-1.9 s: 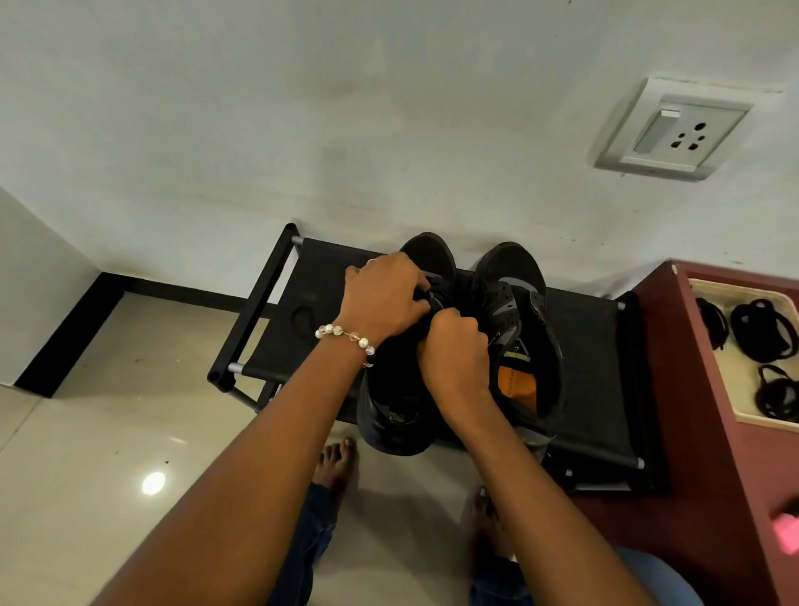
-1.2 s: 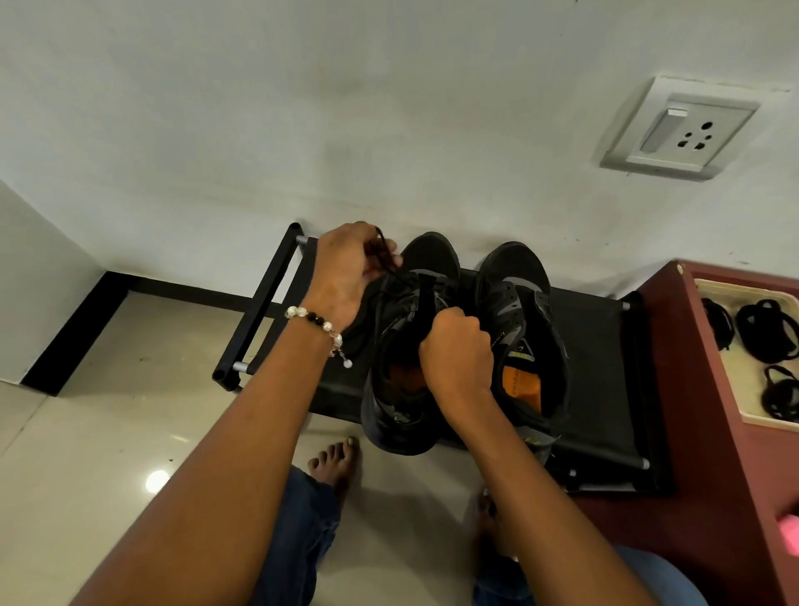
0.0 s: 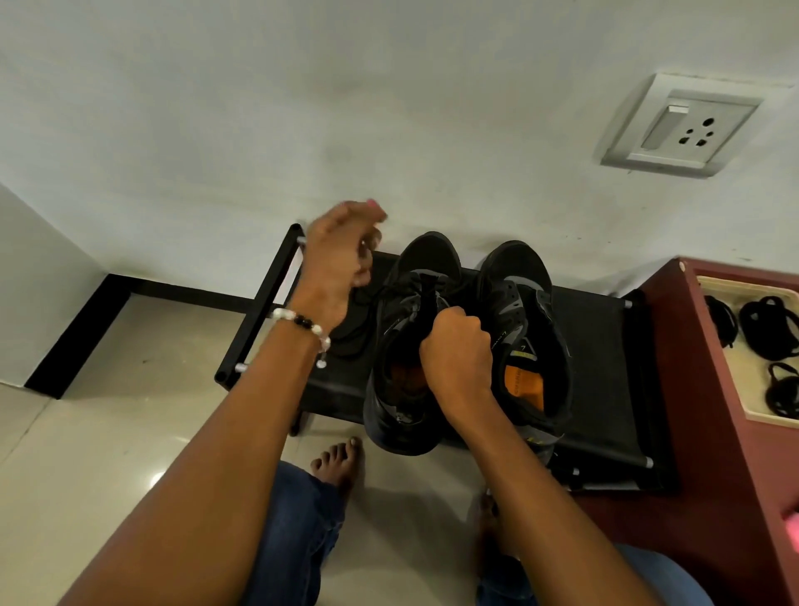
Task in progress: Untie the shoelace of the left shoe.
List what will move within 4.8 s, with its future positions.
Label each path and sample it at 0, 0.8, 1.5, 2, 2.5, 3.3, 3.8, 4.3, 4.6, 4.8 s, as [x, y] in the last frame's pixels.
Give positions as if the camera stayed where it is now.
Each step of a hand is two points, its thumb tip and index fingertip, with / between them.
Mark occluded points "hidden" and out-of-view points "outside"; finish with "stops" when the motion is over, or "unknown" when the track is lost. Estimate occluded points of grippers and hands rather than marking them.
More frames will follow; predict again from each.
black shoelace: [362, 294] [387, 256] [438, 294] [420, 293] [416, 288] [454, 291] [421, 289] [443, 277] [426, 293] [460, 253]
left hand: [376, 213]/[383, 222] [372, 235]/[390, 237] [431, 291]/[426, 282] [415, 273]/[411, 292] [413, 294]/[410, 283] [399, 330]/[387, 328] stops
right hand: [443, 326]/[453, 322] [444, 327]/[455, 322] [447, 320]/[453, 321] [443, 324]/[452, 322] [433, 305]/[432, 271] [469, 274]/[469, 282] [425, 293]/[419, 292] [427, 270]/[430, 262] [428, 289]/[427, 290] [463, 252]/[457, 249]

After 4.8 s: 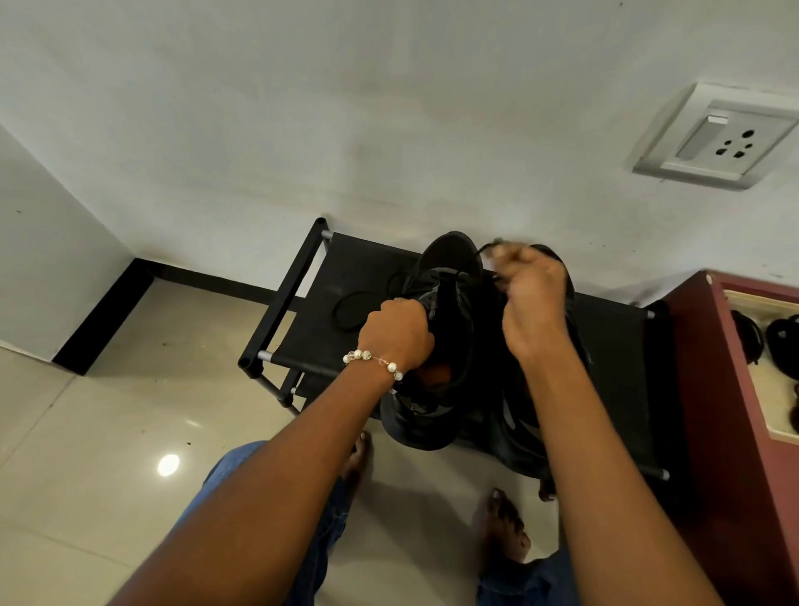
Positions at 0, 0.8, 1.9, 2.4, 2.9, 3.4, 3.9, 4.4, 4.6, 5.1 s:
black shoelace: [487, 254] [448, 291] [445, 290] [490, 277] [427, 278] [459, 289] [428, 278] [453, 282] [450, 276] [424, 267]
left hand: [422, 326]/[408, 321] [425, 324]/[409, 322] [425, 323]/[411, 321] [422, 328]/[411, 329] [428, 254]/[424, 260] [452, 282]/[443, 274] [416, 265]/[419, 273] [454, 277]/[443, 280] [435, 267]/[431, 275] [444, 241]/[437, 249]
right hand: [489, 254]/[484, 250] [445, 297]/[451, 293] [446, 295]/[452, 281] [481, 280]/[486, 279] [442, 318]/[465, 311] [465, 316]/[468, 325] [470, 318]/[468, 333] [466, 316]/[467, 325] stops

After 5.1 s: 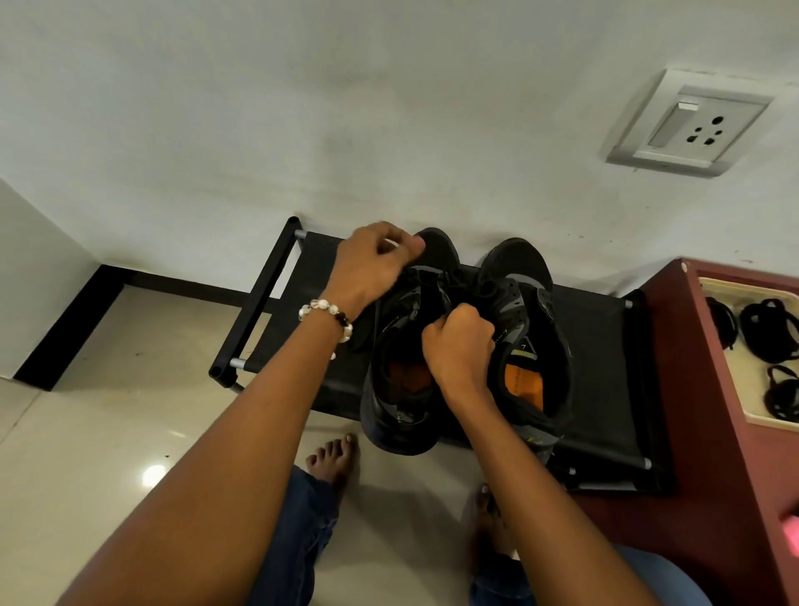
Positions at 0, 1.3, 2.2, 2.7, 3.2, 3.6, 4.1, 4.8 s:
black shoelace: [399, 265] [435, 281] [431, 280] [412, 261] [411, 255] [438, 283] [362, 295] [420, 285]
left hand: [419, 237]/[413, 245] [429, 276]/[414, 287] [428, 280]/[427, 279] [400, 250]/[420, 262] [431, 253]/[426, 261] [429, 268]/[417, 271] [355, 270]/[337, 284] [402, 328]/[378, 280]
right hand: [449, 316]/[449, 323] [446, 316]/[446, 322] [446, 315]/[447, 322] [448, 320]/[448, 323] [448, 319]/[452, 318] [449, 321]/[451, 321] [434, 304]/[446, 309] [423, 288]/[429, 279]

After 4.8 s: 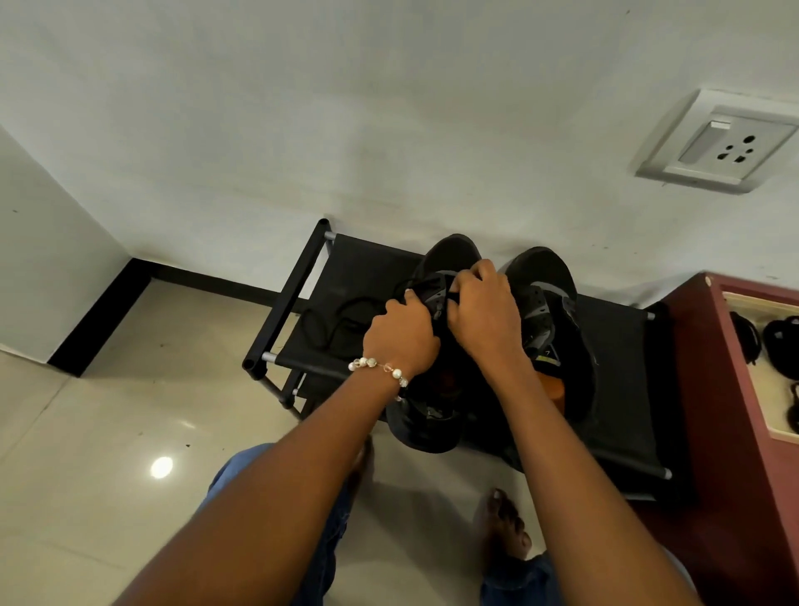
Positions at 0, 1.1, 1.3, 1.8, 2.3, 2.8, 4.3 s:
black shoelace: [447, 289] [511, 248] [491, 268] [468, 283] [468, 275] [505, 243] [450, 282]
right hand: [450, 292]/[456, 283] [540, 223]/[533, 220] [498, 239]/[492, 235] [463, 282]/[452, 287] [461, 273]/[459, 270] [520, 233]/[518, 229] [452, 288]/[457, 254]

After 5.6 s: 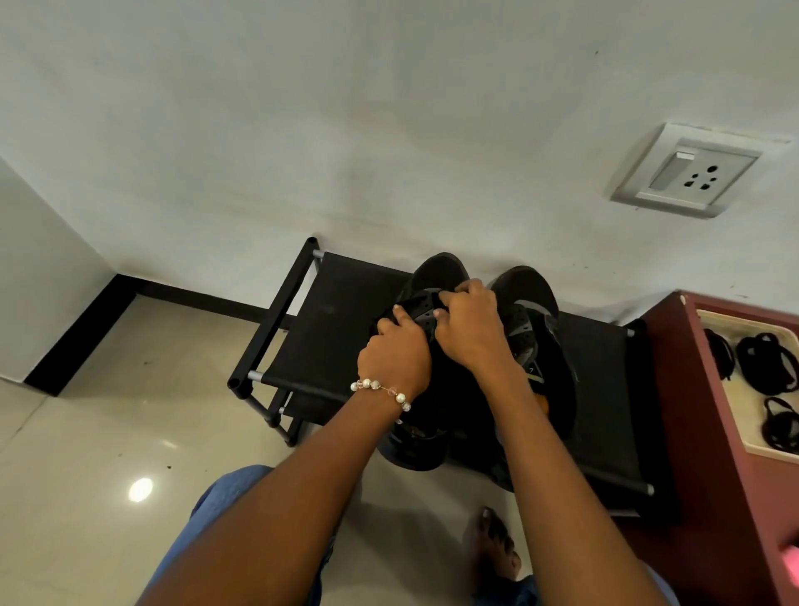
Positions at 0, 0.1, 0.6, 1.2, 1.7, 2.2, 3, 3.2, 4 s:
black shoelace: [441, 304] [438, 302] [503, 234] [434, 304] [504, 238] [441, 299] [480, 297] [483, 298] [444, 310]
left hand: [412, 345]/[393, 298] [411, 346]/[393, 298] [415, 343]/[394, 298] [409, 344]/[393, 299] [413, 338]/[392, 297] [412, 340]/[392, 298] [408, 342]/[392, 295] [409, 341]/[389, 295] [443, 303]/[444, 299]
right hand: [440, 308]/[442, 294] [443, 311]/[444, 298] [522, 206]/[517, 201] [435, 305]/[441, 302] [518, 221]/[512, 226] [439, 291]/[447, 291] [487, 280]/[480, 292] [464, 311]/[476, 314] [441, 352]/[459, 342]

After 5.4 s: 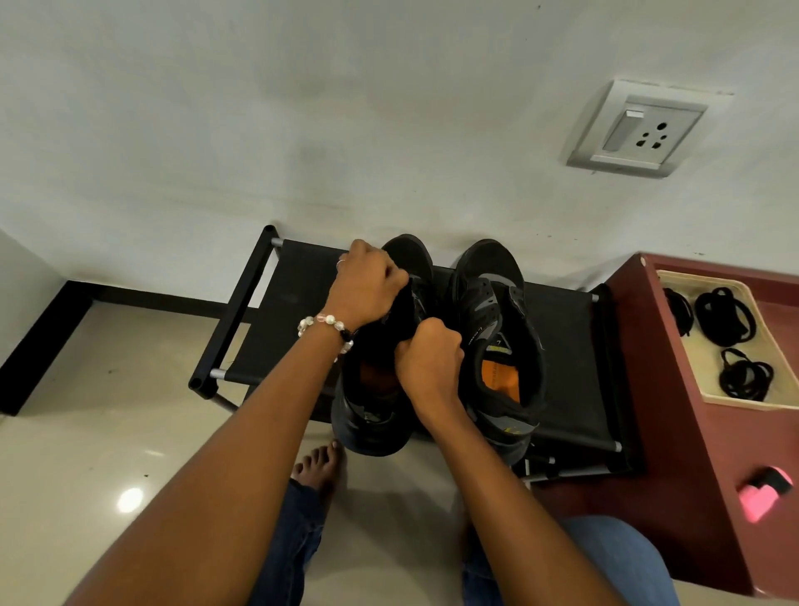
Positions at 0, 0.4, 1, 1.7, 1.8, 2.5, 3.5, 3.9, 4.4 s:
black shoelace: [402, 282] [323, 227] [408, 284] [382, 269] [380, 268] [387, 272] [377, 262] [363, 242] [402, 276]
left hand: [395, 269]/[385, 288] [323, 195]/[319, 204] [403, 279]/[393, 278] [386, 255]/[392, 264] [385, 255]/[390, 262] [400, 237]/[396, 272] [389, 261]/[390, 270] [353, 231]/[362, 231] [401, 273]/[398, 268]
right hand: [415, 336]/[420, 338] [416, 337]/[419, 338] [416, 336]/[419, 338] [415, 338]/[421, 335] [416, 338]/[420, 336] [397, 277]/[410, 251] [408, 313]/[419, 327] [413, 330]/[415, 335] [412, 328]/[419, 329]

